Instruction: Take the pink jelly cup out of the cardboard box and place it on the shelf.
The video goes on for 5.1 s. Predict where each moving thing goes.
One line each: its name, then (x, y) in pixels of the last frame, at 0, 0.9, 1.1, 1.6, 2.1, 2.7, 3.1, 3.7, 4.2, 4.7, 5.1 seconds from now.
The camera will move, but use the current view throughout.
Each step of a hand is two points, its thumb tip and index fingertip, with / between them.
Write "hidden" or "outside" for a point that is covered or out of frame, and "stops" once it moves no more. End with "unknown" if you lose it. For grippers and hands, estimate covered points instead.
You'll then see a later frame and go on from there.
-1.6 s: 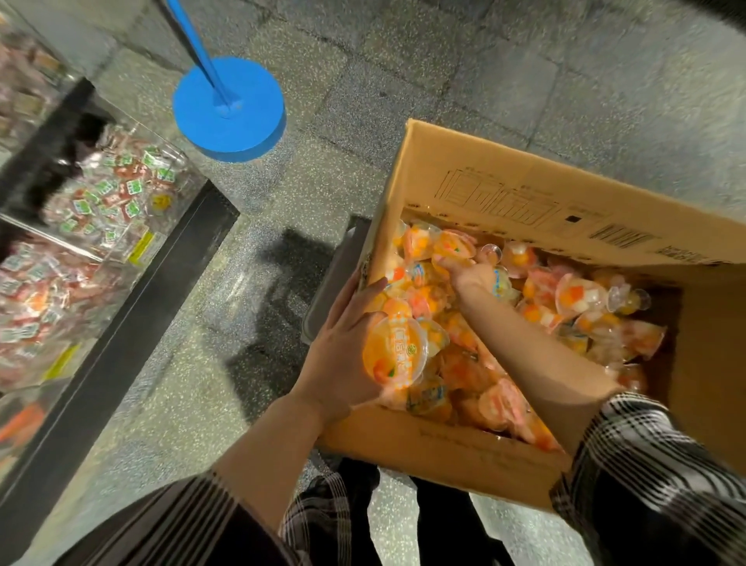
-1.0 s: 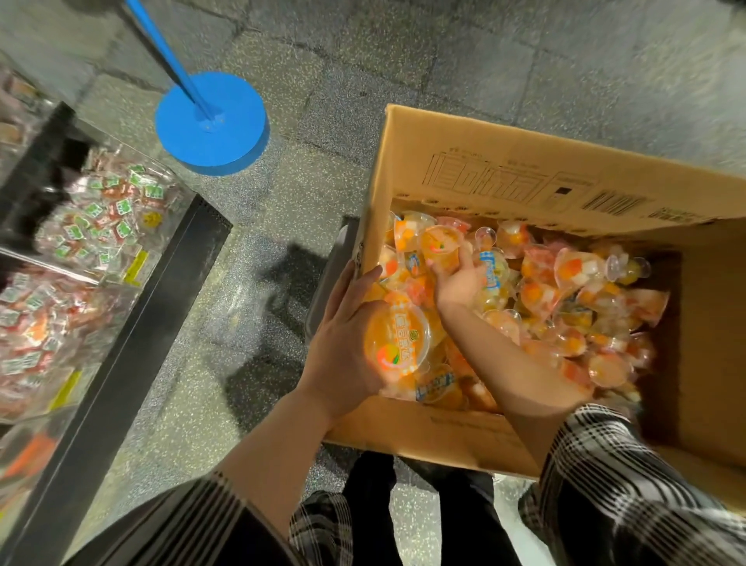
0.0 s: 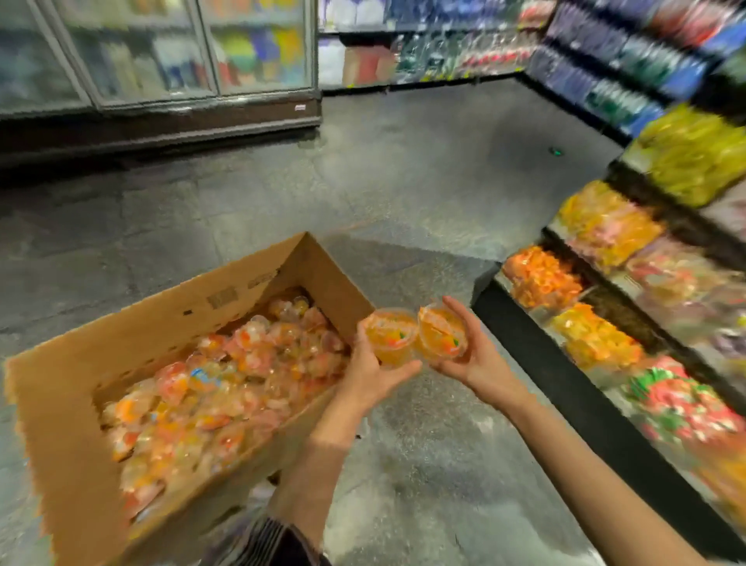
orange jelly cup: (390, 334) outside outside outside outside outside outside outside hidden hidden hidden
orange jelly cup: (442, 333) outside outside outside outside outside outside outside hidden hidden hidden
left hand: (423, 368)/(384, 325) outside outside outside outside outside outside outside outside (580, 548)/(554, 507) (378, 503)/(358, 470)
right hand: (429, 368)/(441, 306) outside outside outside outside outside outside outside outside (628, 449)/(595, 420) (418, 407)/(399, 393)

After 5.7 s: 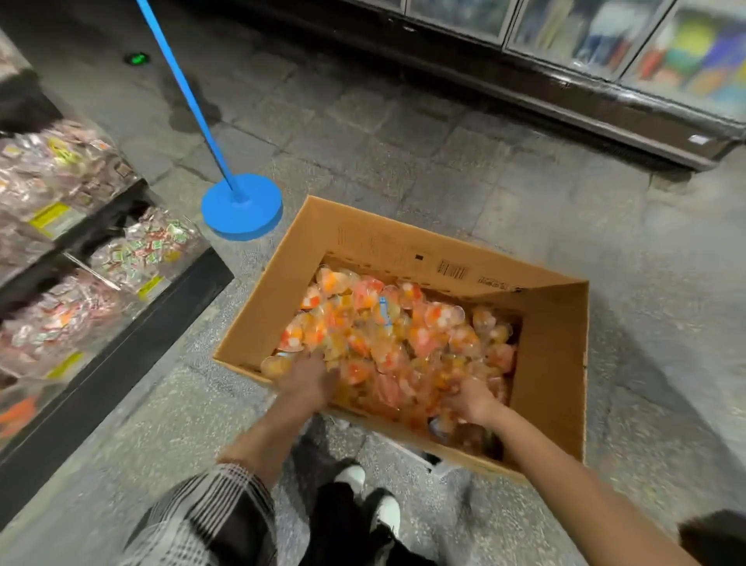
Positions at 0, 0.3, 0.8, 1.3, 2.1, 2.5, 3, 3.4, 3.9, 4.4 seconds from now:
pink jelly cup: hidden (385, 386) (385, 386) (366, 374) (357, 368) (386, 353) outside hidden hidden hidden
pink jelly cup: hidden hidden hidden hidden (391, 379) (457, 372) outside hidden hidden hidden
left hand: (337, 363)/(323, 352) (347, 361)/(343, 358) (363, 375)/(349, 339) (368, 383)/(355, 332) (358, 382)/(347, 336) (398, 379)/(374, 331) outside unknown
right hand: (443, 408)/(449, 407) (412, 387)/(426, 383) (406, 378)/(432, 375) (367, 402)/(361, 360) (368, 390)/(394, 379) (421, 380)/(466, 358) outside unknown

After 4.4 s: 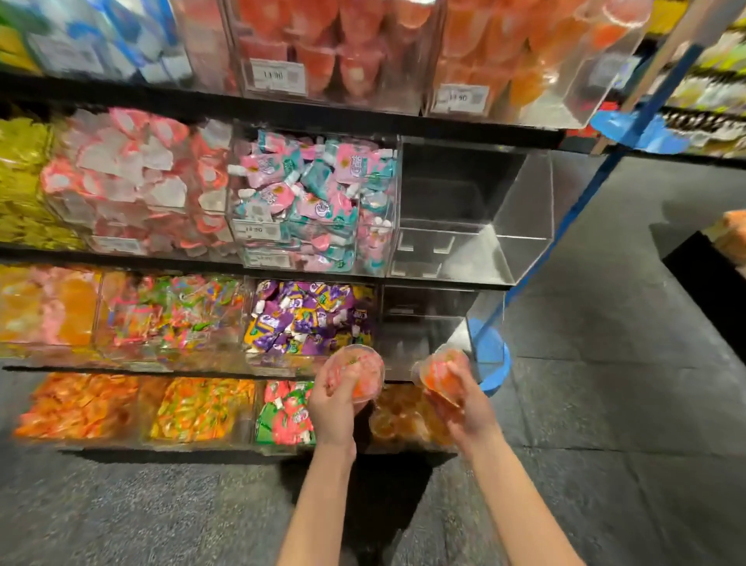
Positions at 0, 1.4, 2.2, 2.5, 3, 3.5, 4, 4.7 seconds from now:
pink jelly cup: (354, 375) (392, 340) (415, 316) (412, 315) (416, 314) (416, 314) hidden hidden
pink jelly cup: (443, 375) (390, 312) (390, 312) (390, 312) (390, 312) (390, 312) hidden hidden
left hand: (355, 365)/(344, 349) (390, 341)/(378, 339) (396, 331)/(381, 336) (395, 332)/(381, 338) (375, 384)/(374, 373) outside unknown
right hand: (444, 364)/(437, 361) (413, 318)/(404, 333) (415, 320)/(412, 321) (412, 313)/(412, 320) (396, 335)/(395, 340) outside unknown

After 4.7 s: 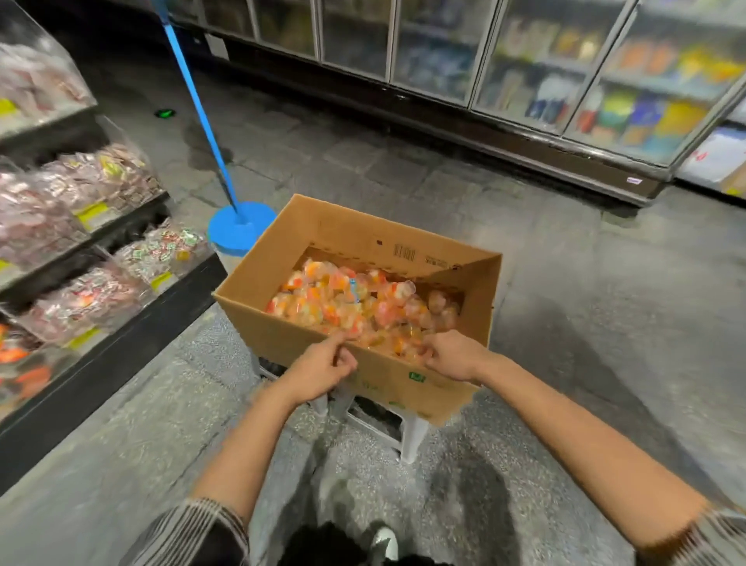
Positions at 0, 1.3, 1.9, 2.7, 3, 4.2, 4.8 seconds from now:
pink jelly cup: hidden (414, 354) (351, 323) (348, 320) (347, 321) outside hidden
pink jelly cup: hidden hidden hidden (375, 348) (383, 314) outside hidden
left hand: (351, 364)/(360, 339) (355, 325)/(358, 318) (361, 322)/(349, 310) (353, 332)/(350, 297) (352, 334)/(352, 300) outside unknown
right hand: (424, 356)/(419, 357) (406, 341)/(420, 356) (359, 319)/(351, 326) (368, 367)/(384, 357) (376, 340)/(389, 320) outside unknown

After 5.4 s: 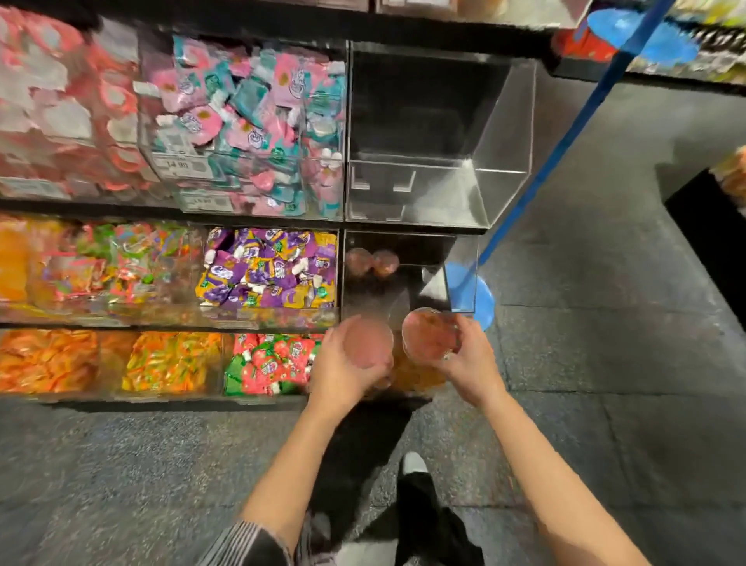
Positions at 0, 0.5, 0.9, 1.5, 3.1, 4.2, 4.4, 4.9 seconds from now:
pink jelly cup: (367, 342) (380, 279) (373, 285) (373, 286) hidden (441, 265) (441, 265) hidden
pink jelly cup: (429, 334) (425, 277) (415, 276) (414, 262) (412, 262) (412, 262) (412, 262) hidden
left hand: (391, 364)/(361, 316) (392, 291)/(366, 271) (385, 291)/(355, 285) (383, 292)/(355, 282) (385, 283)/(362, 281) (364, 327)/(357, 315) (331, 400)/(319, 392) outside
right hand: (405, 356)/(428, 320) (423, 284)/(421, 273) (413, 278)/(419, 265) (413, 270)/(410, 271) unknown

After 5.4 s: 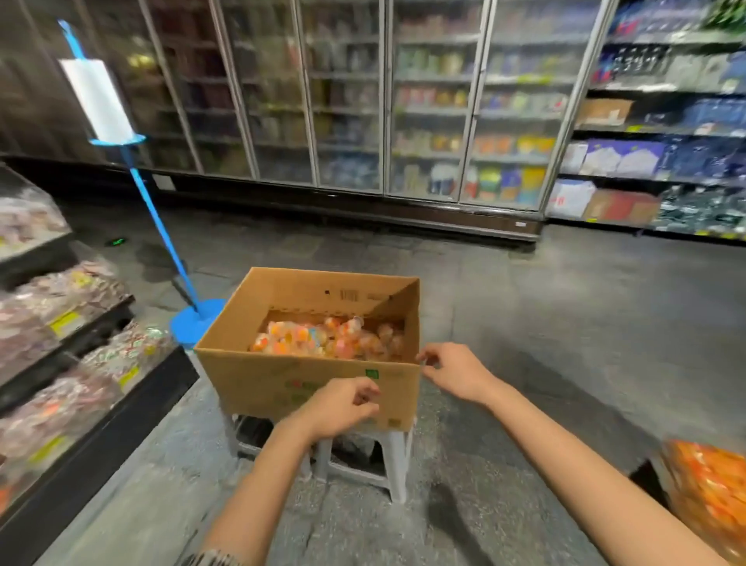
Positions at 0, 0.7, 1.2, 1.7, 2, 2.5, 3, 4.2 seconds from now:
pink jelly cup: hidden (351, 328) (351, 328) (348, 323) (299, 344) (281, 345) (282, 348) (362, 321)
pink jelly cup: hidden hidden (332, 336) (332, 336) (332, 336) (332, 336) (331, 336) (381, 316)
left hand: (378, 404)/(382, 392) (282, 341)/(282, 336) (281, 341)/(272, 340) (286, 335)/(273, 332) (286, 317)/(275, 323) (289, 340)/(270, 333) (291, 346)/(271, 338) (364, 329)/(360, 297)
right hand: (421, 366)/(415, 362) (349, 325)/(353, 326) (342, 321)/(352, 310) (345, 319)/(357, 323) (299, 331)/(302, 347) (338, 349)/(346, 349) (327, 345)/(350, 346) (367, 332)/(405, 329)

